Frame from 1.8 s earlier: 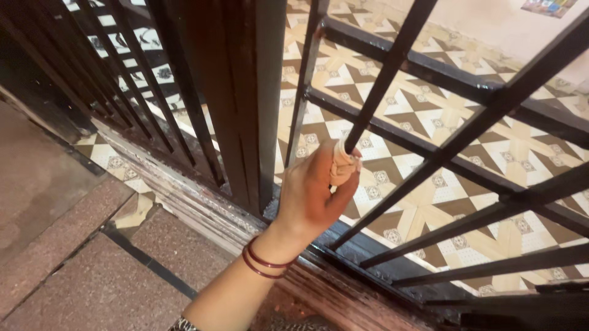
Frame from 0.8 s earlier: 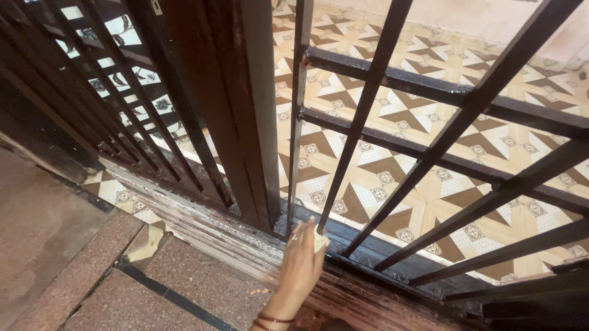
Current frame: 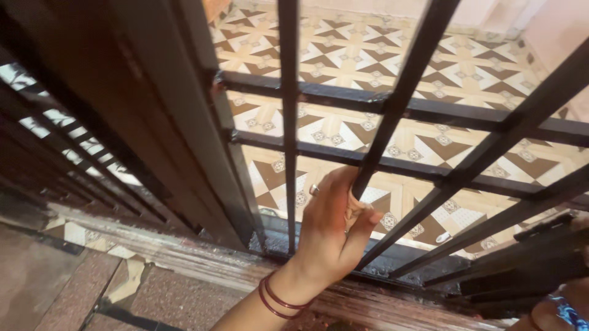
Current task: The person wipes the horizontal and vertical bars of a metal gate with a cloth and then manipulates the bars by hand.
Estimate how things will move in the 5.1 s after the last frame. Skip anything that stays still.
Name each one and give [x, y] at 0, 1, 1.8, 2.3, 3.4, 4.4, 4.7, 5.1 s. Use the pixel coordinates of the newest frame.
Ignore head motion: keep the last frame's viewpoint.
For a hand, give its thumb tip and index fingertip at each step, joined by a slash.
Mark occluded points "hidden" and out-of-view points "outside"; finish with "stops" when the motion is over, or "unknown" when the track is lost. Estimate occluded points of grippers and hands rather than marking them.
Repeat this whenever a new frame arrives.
small cream cloth: [355, 211] [334, 212] [334, 221] [317, 258] [269, 293] [367, 229] [371, 230] [357, 225]
left hand: [375, 205]/[363, 165] [369, 196]/[384, 200] [363, 205]/[374, 205] [334, 242]/[341, 240] [290, 280]/[282, 263] [395, 205]/[387, 174] [398, 198]/[399, 191] [384, 194]/[377, 203]
right hand: outside/[571, 258] outside outside outside/[588, 246] outside/[572, 219] [578, 246]/[553, 255] [588, 243]/[557, 254] outside/[558, 257]

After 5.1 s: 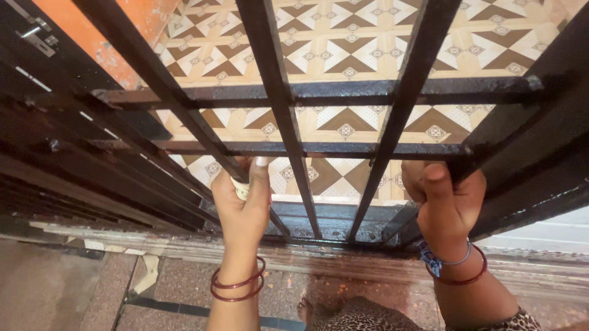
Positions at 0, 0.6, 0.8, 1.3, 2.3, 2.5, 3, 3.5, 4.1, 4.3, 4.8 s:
small cream cloth: [241, 189] [252, 189] [255, 185] [267, 193] [293, 231] [288, 239] [175, 208] [209, 180] [221, 194] [240, 213] [271, 227]
left hand: [263, 158]/[266, 166] [269, 158]/[271, 158] [273, 157]/[282, 152] [278, 165]/[290, 161] [302, 216]/[297, 210] [300, 222]/[286, 210] [190, 195]/[158, 174] [222, 145]/[206, 140] [225, 163]/[222, 150] [243, 186]/[242, 173] [277, 207]/[276, 204]
right hand: [439, 170]/[433, 194] [438, 172]/[435, 196] [443, 172]/[429, 172] [445, 170]/[440, 177] [450, 167]/[449, 171] [450, 166]/[447, 180] [458, 168]/[451, 175] [468, 170]/[454, 187] [466, 162]/[460, 194] [466, 166]/[462, 196] [502, 170]/[485, 187]

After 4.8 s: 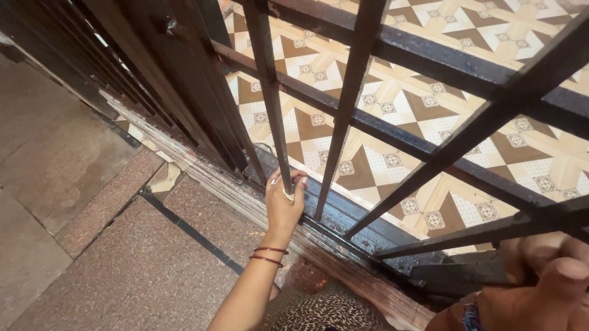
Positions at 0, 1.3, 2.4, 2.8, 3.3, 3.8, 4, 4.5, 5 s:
small cream cloth: [288, 194] [244, 131] [265, 171] [272, 188] [239, 200] [277, 179] [279, 164] stops
left hand: [302, 179]/[303, 176] [258, 101]/[258, 98] [275, 152]/[272, 151] [282, 172]/[277, 173] [254, 183]/[243, 175] [304, 153]/[292, 145] [302, 137]/[304, 132] [299, 131]/[311, 120] [301, 132]/[299, 122]
right hand: [573, 263]/[532, 269] [566, 266]/[564, 260] [524, 261]/[546, 244] [569, 254]/[554, 258] [534, 253]/[545, 259] [559, 248]/[569, 248] [574, 256]/[581, 254] [585, 256]/[588, 252] [571, 261]/[572, 256]

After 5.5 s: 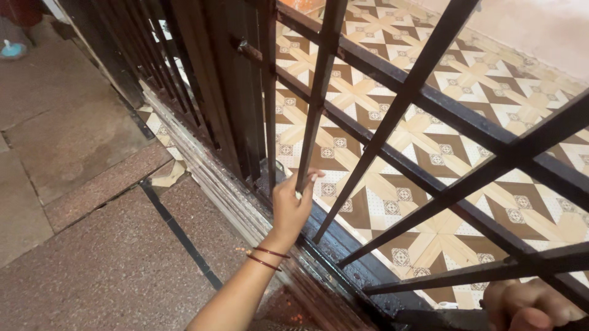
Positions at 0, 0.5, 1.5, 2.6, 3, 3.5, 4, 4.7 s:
small cream cloth: [298, 195] [290, 206] hidden [289, 185] [296, 197] [302, 206] [309, 218] [290, 239]
left hand: [314, 176]/[320, 171] [311, 196]/[305, 191] [219, 107]/[279, 125] [248, 143]/[268, 162] [247, 146]/[268, 166] [260, 157]/[271, 163] [259, 164]/[263, 165] [255, 166]/[262, 169]
right hand: [533, 289]/[532, 284] [526, 289]/[524, 290] [247, 180]/[230, 148] [288, 198]/[261, 173] [286, 214]/[270, 186] [270, 251]/[264, 226] [315, 246]/[301, 228] [285, 254]/[291, 239]

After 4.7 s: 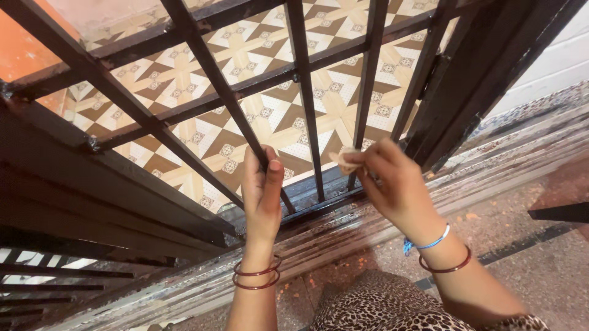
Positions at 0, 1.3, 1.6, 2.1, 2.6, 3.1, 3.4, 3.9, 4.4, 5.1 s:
small cream cloth: [347, 160] [400, 90] [376, 147] [399, 144] [449, 71] [422, 117] [402, 149] [367, 198] [346, 158] [342, 163]
left hand: [274, 160]/[276, 162] [270, 165]/[266, 164] [269, 165]/[264, 166] [267, 164]/[261, 163] [267, 166]/[261, 161] [269, 166]/[263, 164] [272, 164]/[264, 162] [287, 159]/[276, 153] [328, 198]/[280, 163] [343, 232]/[316, 197]
right hand: [358, 171]/[349, 158] [415, 100]/[406, 89] [391, 155]/[382, 143] [417, 154]/[407, 141] [462, 87]/[457, 76] [431, 129]/[424, 116] [414, 160]/[407, 147] [378, 203]/[369, 188] [368, 156]/[334, 151] [358, 164]/[336, 162]

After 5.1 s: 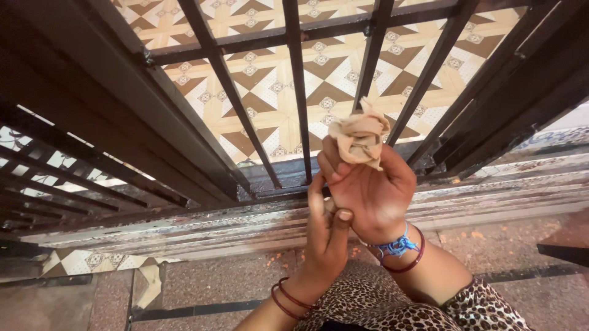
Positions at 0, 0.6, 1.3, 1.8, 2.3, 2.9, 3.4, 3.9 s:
small cream cloth: [361, 136] [464, 111] [423, 93] [394, 79] [399, 78] [412, 84] [434, 80] [432, 92]
left hand: [341, 209]/[325, 169] [304, 163]/[302, 139] [420, 153]/[402, 120] [406, 145]/[387, 130] [382, 133]/[394, 120] [393, 138]/[405, 127] [417, 148]/[446, 128] [427, 156]/[453, 142]
right hand: [377, 142]/[355, 133] [472, 118]/[454, 104] [437, 103]/[430, 77] [411, 79]/[392, 61] [416, 83]/[396, 59] [425, 88]/[408, 66] [442, 76]/[431, 61] [437, 91]/[427, 74]

